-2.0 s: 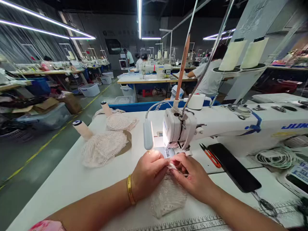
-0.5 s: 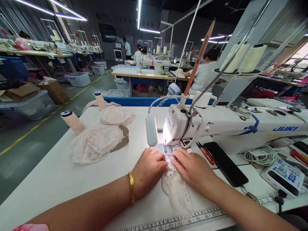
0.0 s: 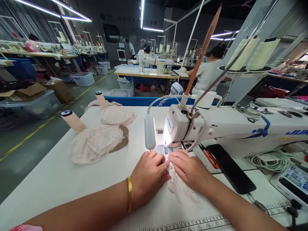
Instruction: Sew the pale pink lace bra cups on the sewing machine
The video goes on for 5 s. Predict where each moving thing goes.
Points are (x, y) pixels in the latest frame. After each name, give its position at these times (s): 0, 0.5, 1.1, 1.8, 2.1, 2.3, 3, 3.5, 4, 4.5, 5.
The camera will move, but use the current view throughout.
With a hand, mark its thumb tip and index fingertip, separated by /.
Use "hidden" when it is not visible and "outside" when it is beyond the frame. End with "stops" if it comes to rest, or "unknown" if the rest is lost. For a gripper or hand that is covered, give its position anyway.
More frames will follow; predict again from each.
pale pink lace bra cup: (180, 184) (180, 175) (179, 171) (176, 160) (172, 156) (172, 156) (172, 153) (170, 152) (161, 151) (164, 159) (163, 157)
left hand: (168, 174)/(168, 167) (168, 173)/(168, 167) (169, 171)/(169, 164) (165, 160)/(165, 161) (166, 163)/(167, 167) (166, 167)/(168, 170) (163, 165)/(168, 166) (162, 157)/(164, 161) (157, 154)/(154, 155) (164, 167)/(164, 169) (163, 169)/(166, 172)
right hand: (176, 162)/(168, 162) (178, 158)/(169, 154) (178, 156)/(169, 153) (177, 155)/(175, 158) (173, 168)/(174, 174) (173, 172)/(175, 176) (175, 165)/(169, 164) (174, 161)/(168, 153) (176, 162)/(169, 155) (177, 164)/(171, 166) (177, 163)/(170, 165)

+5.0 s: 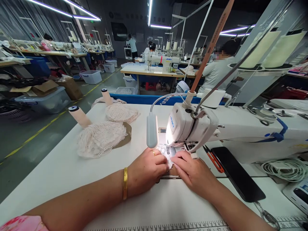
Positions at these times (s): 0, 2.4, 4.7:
pale pink lace bra cup: (165, 156) (121, 113) (121, 113)
pale pink lace bra cup: (102, 139) (104, 136) (159, 208)
left hand: (164, 168)/(167, 171) (109, 102)/(106, 102) outside/(166, 167)
right hand: (179, 163)/(171, 164) (175, 165)/(169, 157) (166, 230)/(161, 207)

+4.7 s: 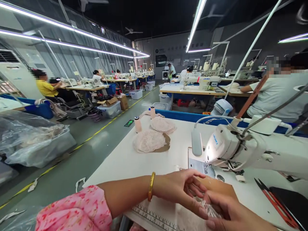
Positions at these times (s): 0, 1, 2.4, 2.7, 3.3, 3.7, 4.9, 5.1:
pale pink lace bra cup: (196, 215) (206, 195) (205, 197) (207, 196) (208, 192) (209, 190) (211, 170) (209, 170)
left hand: (206, 224)/(206, 177) (210, 179)/(209, 180) (200, 177)/(201, 176) (205, 178)/(206, 184) (207, 179)/(209, 178) (207, 180)/(210, 178) (200, 172)/(204, 172) (203, 174)/(203, 177)
right hand: (208, 224)/(200, 211) (213, 179)/(215, 184) (213, 175)/(214, 181) (215, 175)/(212, 178) (219, 178)/(208, 174) (219, 177)/(209, 172) (221, 171)/(216, 174) (222, 170)/(217, 173)

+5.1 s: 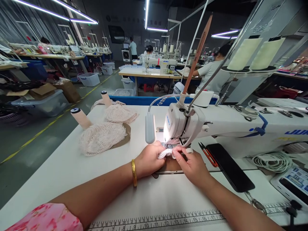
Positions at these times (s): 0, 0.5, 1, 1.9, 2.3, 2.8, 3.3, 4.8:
pale pink lace bra cup: (167, 153) (168, 159) (168, 156) (170, 153) (168, 151) (168, 153) (167, 150) (164, 170)
left hand: (162, 159)/(162, 161) (169, 164)/(166, 170) (163, 166)/(170, 171) (163, 160)/(167, 163) (166, 152)/(168, 159) (160, 164)/(164, 170) (161, 164)/(167, 165) (164, 157)/(158, 161)
right hand: (176, 151)/(173, 154) (173, 162)/(174, 167) (175, 165)/(177, 172) (171, 161)/(171, 158) (174, 155)/(169, 155) (178, 165)/(168, 167) (178, 161)/(168, 161) (173, 165)/(163, 163)

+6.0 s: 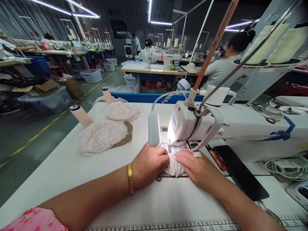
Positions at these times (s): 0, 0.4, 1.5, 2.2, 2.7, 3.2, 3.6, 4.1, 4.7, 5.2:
pale pink lace bra cup: (173, 162) (171, 155) (166, 140) (153, 167) (151, 177) (160, 172) (161, 173) (163, 173) stops
left hand: (168, 160)/(168, 162) (168, 173)/(170, 178) (167, 155)/(168, 157) (158, 148)/(159, 151) (155, 160)/(154, 161) (164, 161)/(164, 157) (170, 162)/(169, 167) (169, 163)/(166, 168) (169, 162)/(170, 164) (170, 162)/(168, 166)
right hand: (186, 162)/(174, 161) (183, 171)/(173, 175) (186, 158)/(173, 150) (175, 164)/(164, 162) (166, 176)/(160, 180) (172, 166)/(173, 172) (172, 162)/(171, 163) (174, 161)/(174, 165) stops

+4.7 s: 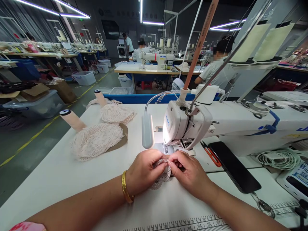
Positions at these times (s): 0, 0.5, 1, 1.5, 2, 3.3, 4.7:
pale pink lace bra cup: (162, 173) (161, 174) (161, 173) (167, 162) (167, 161) (165, 156) (163, 155)
left hand: (165, 163)/(167, 165) (166, 163)/(164, 167) (166, 163)/(166, 167) (162, 159)/(164, 165) (166, 163)/(167, 165) (166, 158)/(163, 160) (161, 168)/(167, 172)
right hand: (171, 161)/(171, 166) (170, 161)/(172, 167) (171, 160)/(171, 167) (172, 157)/(173, 161) (176, 161)/(169, 163) (175, 156)/(167, 151) (175, 165)/(169, 167)

